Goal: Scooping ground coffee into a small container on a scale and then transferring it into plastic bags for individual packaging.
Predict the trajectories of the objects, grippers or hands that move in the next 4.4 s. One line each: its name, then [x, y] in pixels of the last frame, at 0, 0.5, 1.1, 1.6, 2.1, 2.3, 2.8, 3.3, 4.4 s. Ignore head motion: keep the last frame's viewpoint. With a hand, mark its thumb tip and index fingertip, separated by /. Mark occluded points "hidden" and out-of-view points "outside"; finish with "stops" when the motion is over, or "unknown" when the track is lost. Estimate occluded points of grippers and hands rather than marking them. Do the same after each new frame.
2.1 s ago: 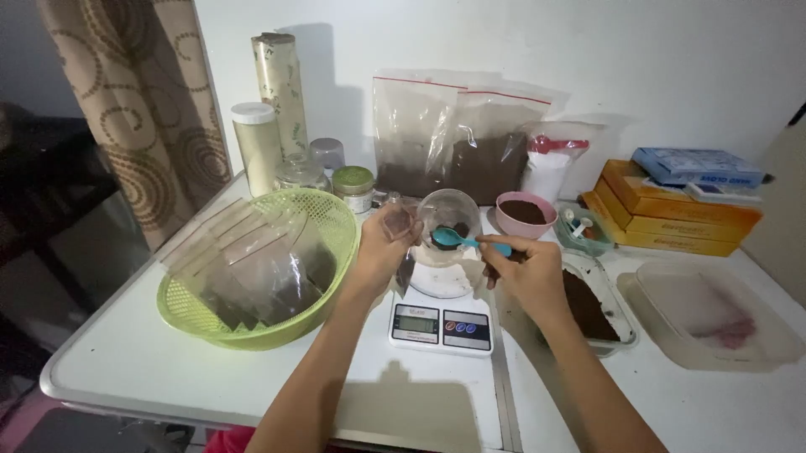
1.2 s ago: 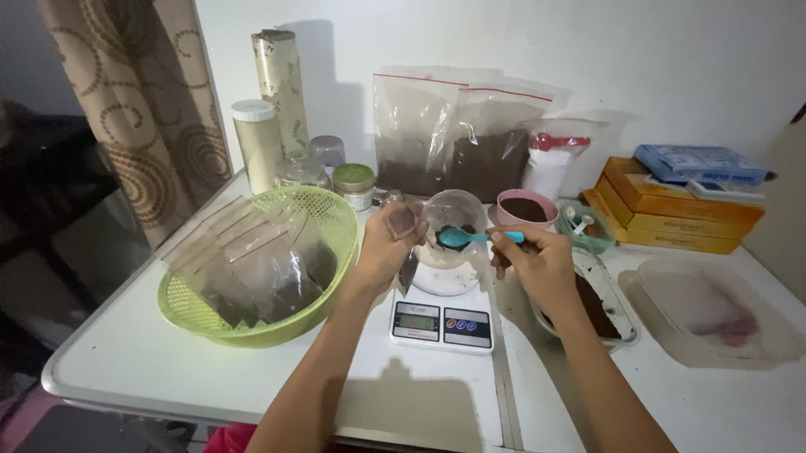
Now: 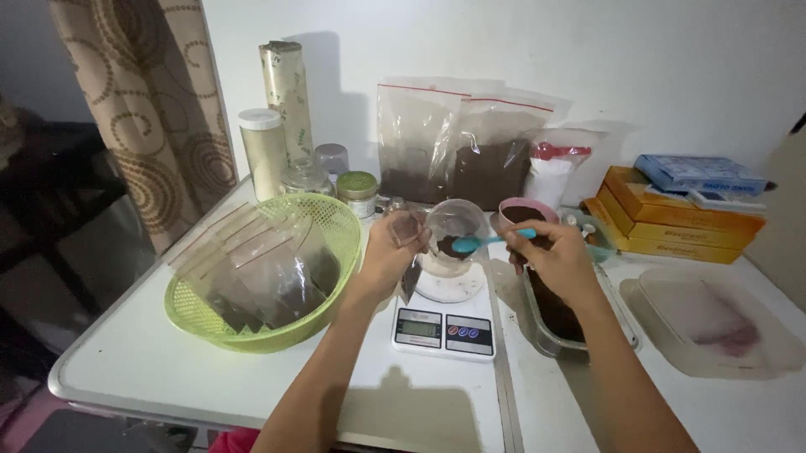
teal plastic spoon: [489, 240] [478, 241] [461, 259] [484, 234] [446, 234] [431, 227] [463, 208] [468, 249] [485, 221]
small clear plastic cup: [455, 235] [453, 237] [450, 241] [456, 255] [456, 255] [456, 255] [456, 255] [456, 241] [453, 224]
small clear zip bag of coffee: [408, 252] [414, 254] [411, 257] [418, 257] [425, 256] [424, 255] [415, 257] [412, 256] [414, 250]
left hand: [433, 232]/[426, 226] [437, 235]/[428, 227] [428, 239]/[416, 229] [432, 249]/[424, 231] [440, 249]/[430, 233] [442, 250]/[433, 236] [433, 243]/[425, 232] [436, 240]/[432, 233] [436, 235]/[430, 225]
right hand: [513, 232]/[508, 229] [482, 258]/[480, 255] [475, 267]/[467, 265] [502, 234]/[500, 246] [457, 219]/[457, 237] [428, 228]/[438, 240] [475, 188]/[476, 214] [488, 253]/[482, 251] [493, 233]/[493, 224]

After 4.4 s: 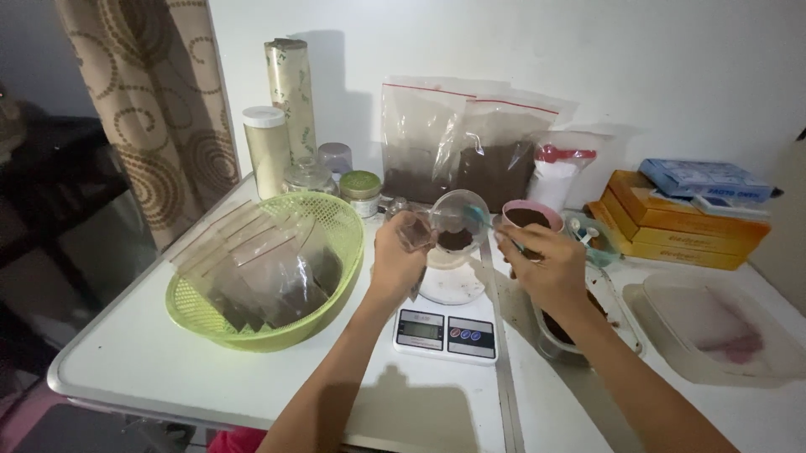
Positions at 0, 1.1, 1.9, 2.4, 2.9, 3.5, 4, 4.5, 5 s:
teal plastic spoon: [489, 224] [459, 271] [479, 232] [445, 230] [431, 217] [489, 229] [467, 264] [468, 260] [475, 239]
small clear plastic cup: [457, 226] [452, 254] [458, 264] [458, 264] [458, 264] [458, 264] [458, 264] [460, 249] [464, 239]
left hand: [439, 237]/[433, 227] [428, 253]/[424, 246] [437, 247]/[427, 238] [436, 253]/[424, 233] [439, 243]/[427, 227] [428, 254]/[415, 255] [430, 255]/[426, 251] [432, 250]/[426, 239] [441, 240]/[434, 232]
right hand: [497, 236]/[497, 228] [472, 275]/[468, 274] [493, 231]/[493, 238] [436, 242]/[427, 246] [433, 228]/[424, 236] [501, 219]/[501, 234] [486, 270]/[476, 257] [479, 267]/[471, 264] [485, 245]/[478, 242]

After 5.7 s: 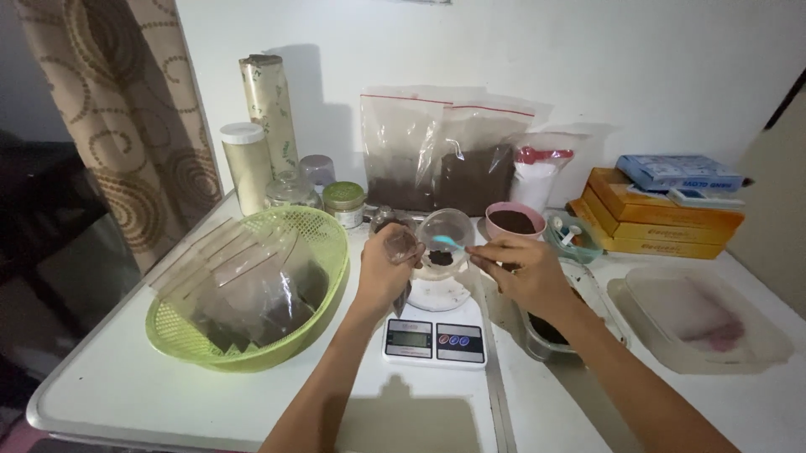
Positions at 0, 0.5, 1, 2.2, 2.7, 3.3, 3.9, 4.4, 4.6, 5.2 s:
teal plastic spoon: [458, 247] [464, 258] [464, 256] [481, 239] [478, 242] [482, 243] [494, 236] [475, 246] [472, 248] [455, 267]
small clear plastic cup: [445, 243] [446, 238] [447, 240] [450, 238] [451, 239] [451, 239] [451, 237] [449, 225] [451, 224] [443, 243]
small clear zip bag of coffee: [402, 263] [405, 262] [405, 264] [405, 263] [406, 263] [406, 263] [407, 261] [405, 247] [407, 244] [404, 263]
left hand: [424, 248]/[419, 240] [425, 247]/[419, 238] [426, 245]/[420, 235] [425, 246]/[422, 235] [426, 246]/[422, 238] [430, 244]/[423, 238] [430, 245]/[423, 234] [430, 226]/[429, 206] [428, 229]/[430, 204] [426, 245]/[426, 239]
right hand: [474, 257]/[468, 252] [474, 264]/[469, 250] [480, 258]/[473, 249] [492, 227]/[488, 224] [489, 231]/[483, 229] [497, 235]/[491, 235] [500, 234]/[500, 228] [473, 250]/[477, 247] [472, 246]/[473, 252] [465, 265]/[464, 283]

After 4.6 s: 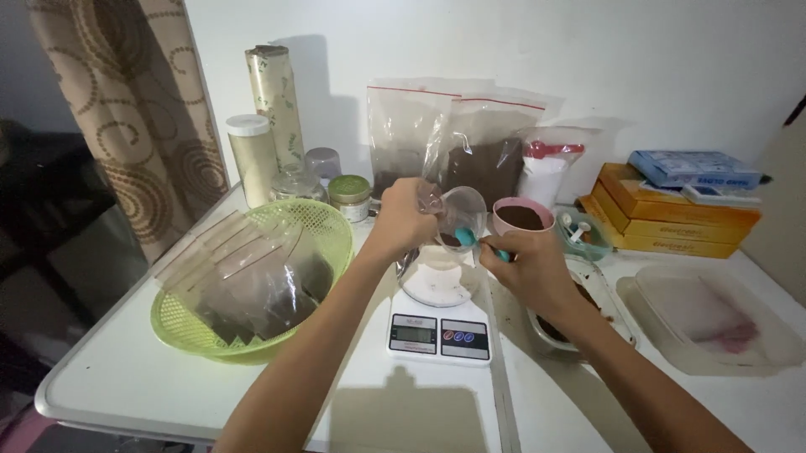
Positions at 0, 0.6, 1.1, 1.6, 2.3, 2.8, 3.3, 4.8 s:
teal plastic spoon: [480, 244] [462, 264] [466, 264] [477, 240] [426, 251] [467, 234] [456, 259] [472, 262]
small clear plastic cup: [458, 220] [450, 239] [445, 268] [447, 272] [447, 272] [447, 272] [445, 274] [454, 246]
small clear zip bag of coffee: [413, 239] [410, 259] [401, 286] [411, 261] [417, 265] [394, 262] [397, 281] [413, 259]
left hand: [435, 225]/[437, 199] [433, 240]/[432, 235] [428, 259]/[428, 258] [430, 257]/[414, 241] [446, 263]/[438, 240] [406, 254]/[402, 252] [420, 259]/[406, 248] [431, 249]/[426, 231]
right hand: [480, 243]/[480, 248] [472, 262]/[471, 279] [480, 268]/[477, 274] [492, 240]/[488, 249] [436, 244]/[434, 246] [482, 225]/[478, 231] [474, 267]/[465, 258] [481, 266]/[475, 258]

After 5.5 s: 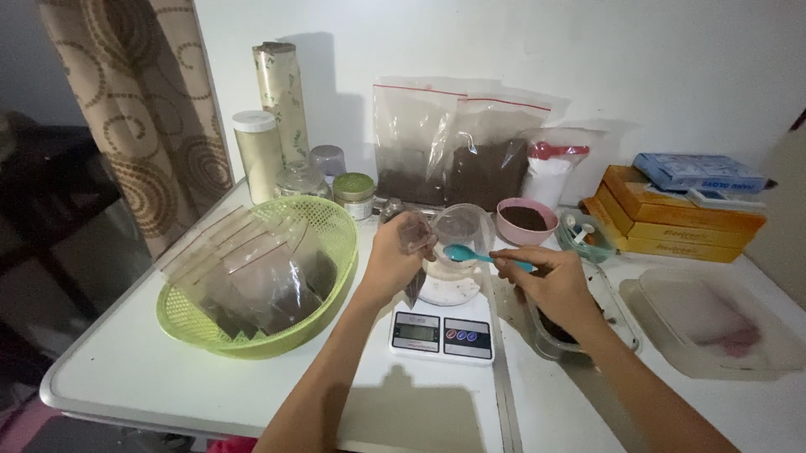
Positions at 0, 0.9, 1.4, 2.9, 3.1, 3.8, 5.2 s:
teal plastic spoon: [484, 258] [633, 325] [666, 331] stops
small clear plastic cup: [460, 239] [494, 241] [573, 227] [637, 248] [634, 248] [664, 230] [617, 230]
small clear zip bag of coffee: [416, 255] [437, 261] [504, 253] [544, 256] [542, 251] [577, 266] [570, 270]
left hand: [437, 240]/[435, 229] [462, 241]/[457, 236] [529, 229]/[522, 232] [578, 240]/[574, 233] [580, 234]/[569, 225] [619, 287]/[577, 249] [616, 281]/[571, 261]
right hand: [499, 262]/[494, 253] [631, 320]/[621, 325] [673, 239]/[726, 219] [650, 213]/[600, 198] [630, 217]/[616, 196] [634, 191]/[623, 185] [571, 207]/[559, 199]

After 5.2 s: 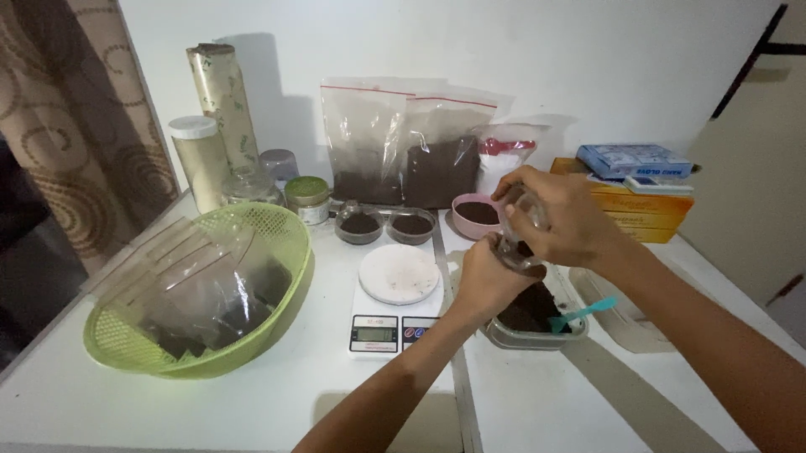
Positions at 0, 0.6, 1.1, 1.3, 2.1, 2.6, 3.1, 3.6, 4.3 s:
small clear plastic cup: [523, 220] [488, 223] [491, 212] [489, 208] [395, 270] [395, 270] [395, 270] [395, 270] hidden
small clear zip bag of coffee: [514, 260] [494, 265] [488, 260] [443, 252] [390, 226] [431, 215] [450, 223] [448, 215] [420, 206]
left hand: [553, 268]/[515, 252] [544, 258]/[522, 253] [530, 259]/[505, 248] [485, 246]/[463, 230] [398, 188]/[384, 174] [430, 194]/[423, 188] [438, 197]/[433, 199] [423, 187]/[417, 183] [381, 185]/[383, 173]
right hand: [507, 200]/[495, 193] [481, 221]/[471, 203] [516, 176]/[498, 163] [525, 201]/[500, 178] [424, 233]/[422, 228] [451, 211]/[457, 205] [480, 211]/[475, 205] [442, 232]/[449, 212] [442, 246]/[445, 230]

